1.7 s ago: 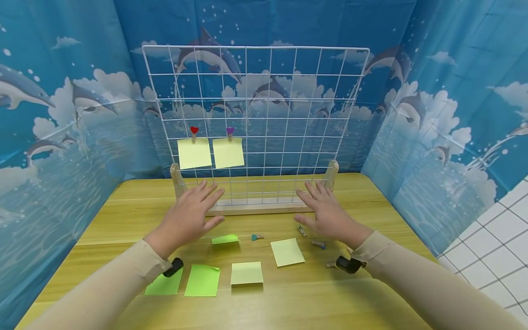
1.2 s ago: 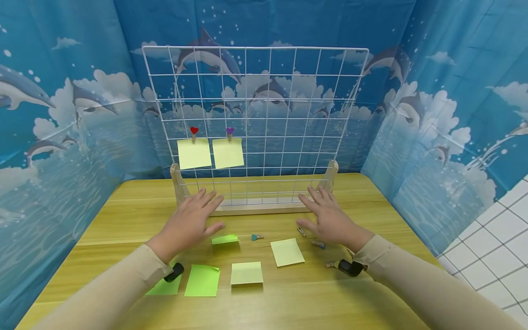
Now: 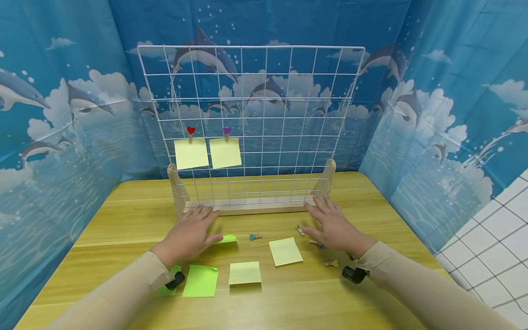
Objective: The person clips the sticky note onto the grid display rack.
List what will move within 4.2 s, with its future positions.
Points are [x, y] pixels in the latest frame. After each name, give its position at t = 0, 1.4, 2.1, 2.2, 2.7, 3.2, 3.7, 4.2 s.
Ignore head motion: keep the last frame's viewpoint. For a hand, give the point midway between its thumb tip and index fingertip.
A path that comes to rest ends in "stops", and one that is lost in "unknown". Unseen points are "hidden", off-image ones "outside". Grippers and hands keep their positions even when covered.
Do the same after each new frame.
green sticky note: [226, 239] [225, 246] [225, 248] [225, 248] [225, 248] [225, 249] [224, 251] hidden
left hand: [230, 223] [223, 243] [223, 245] [223, 245] [223, 246] [225, 244] [225, 240] unknown
right hand: [312, 216] [318, 238] [320, 242] [320, 242] [321, 242] [324, 244] [326, 241] [325, 239]

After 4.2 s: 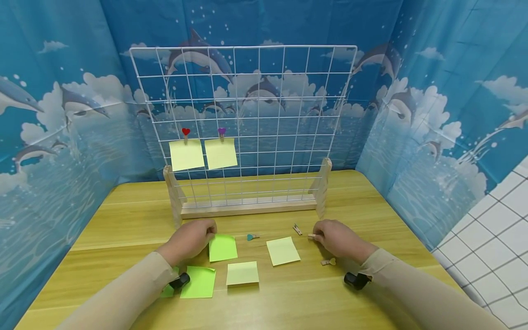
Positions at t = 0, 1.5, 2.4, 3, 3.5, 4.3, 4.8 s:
green sticky note: hidden [238, 214] [250, 177] [254, 162] [251, 155] stops
wooden clip with blue heart: [313, 237] [308, 221] [309, 196] [301, 189] [295, 187] [288, 181] [274, 159]
right hand: [322, 238] [312, 222] [315, 197] [308, 190] [305, 187] [297, 182] [284, 160]

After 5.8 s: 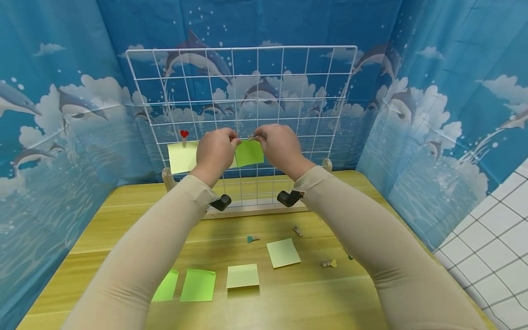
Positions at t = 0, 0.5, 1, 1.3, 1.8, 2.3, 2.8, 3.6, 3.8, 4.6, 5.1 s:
left hand: [248, 140] [248, 141] [249, 141] [248, 141] [248, 141] [248, 141] [248, 141] [248, 141] [248, 141] [244, 143] [239, 157]
right hand: [262, 137] [262, 137] [261, 137] [260, 136] [258, 136] [257, 135] [257, 133] [256, 132] [258, 132] [276, 145] [289, 157]

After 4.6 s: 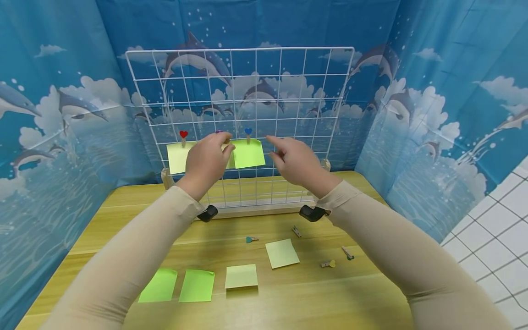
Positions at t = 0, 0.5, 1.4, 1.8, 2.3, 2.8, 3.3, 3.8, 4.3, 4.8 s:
left hand: [242, 143] [237, 158] [236, 175] [240, 183] [244, 190] [247, 196] [250, 201] [253, 207] [253, 211] [255, 216]
right hand: [274, 146] [287, 157] [296, 168] unknown

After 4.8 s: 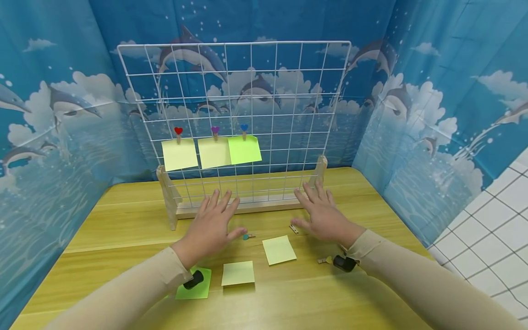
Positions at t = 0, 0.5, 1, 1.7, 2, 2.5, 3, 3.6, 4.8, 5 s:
green sticky note: [157, 286] [157, 286] [157, 286] [157, 286] [157, 286] [157, 286] [158, 283] [154, 288] [175, 256] [190, 241]
left hand: [251, 213] [251, 217] [245, 223] [216, 232] [201, 243] [180, 262] [170, 273] [161, 278] [170, 244] [181, 229]
right hand: [301, 205] [303, 209] [303, 216] [300, 222] [298, 225] [300, 228] [305, 231] stops

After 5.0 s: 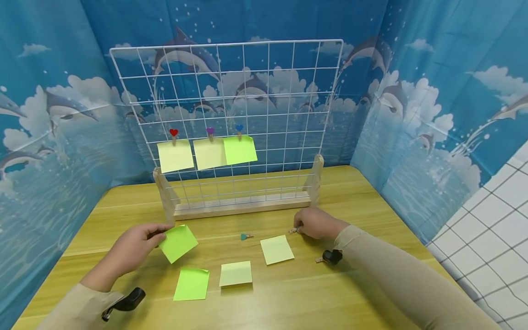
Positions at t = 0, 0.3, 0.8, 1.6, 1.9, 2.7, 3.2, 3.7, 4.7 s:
green sticky note: [178, 243] [186, 236] [214, 216] [243, 183] [253, 170] [268, 155] [269, 152] stops
small wooden clip: [294, 230] [293, 225] [292, 213] [294, 186] [296, 174] [292, 154] [290, 148] [287, 145] [281, 134]
left hand: [178, 231] [190, 221] [212, 204] [244, 168] [252, 155] [266, 138] [267, 135] stops
right hand: [304, 231] [303, 226] [301, 214] [305, 186] [307, 173] [304, 152] [301, 148] [298, 145] [289, 134]

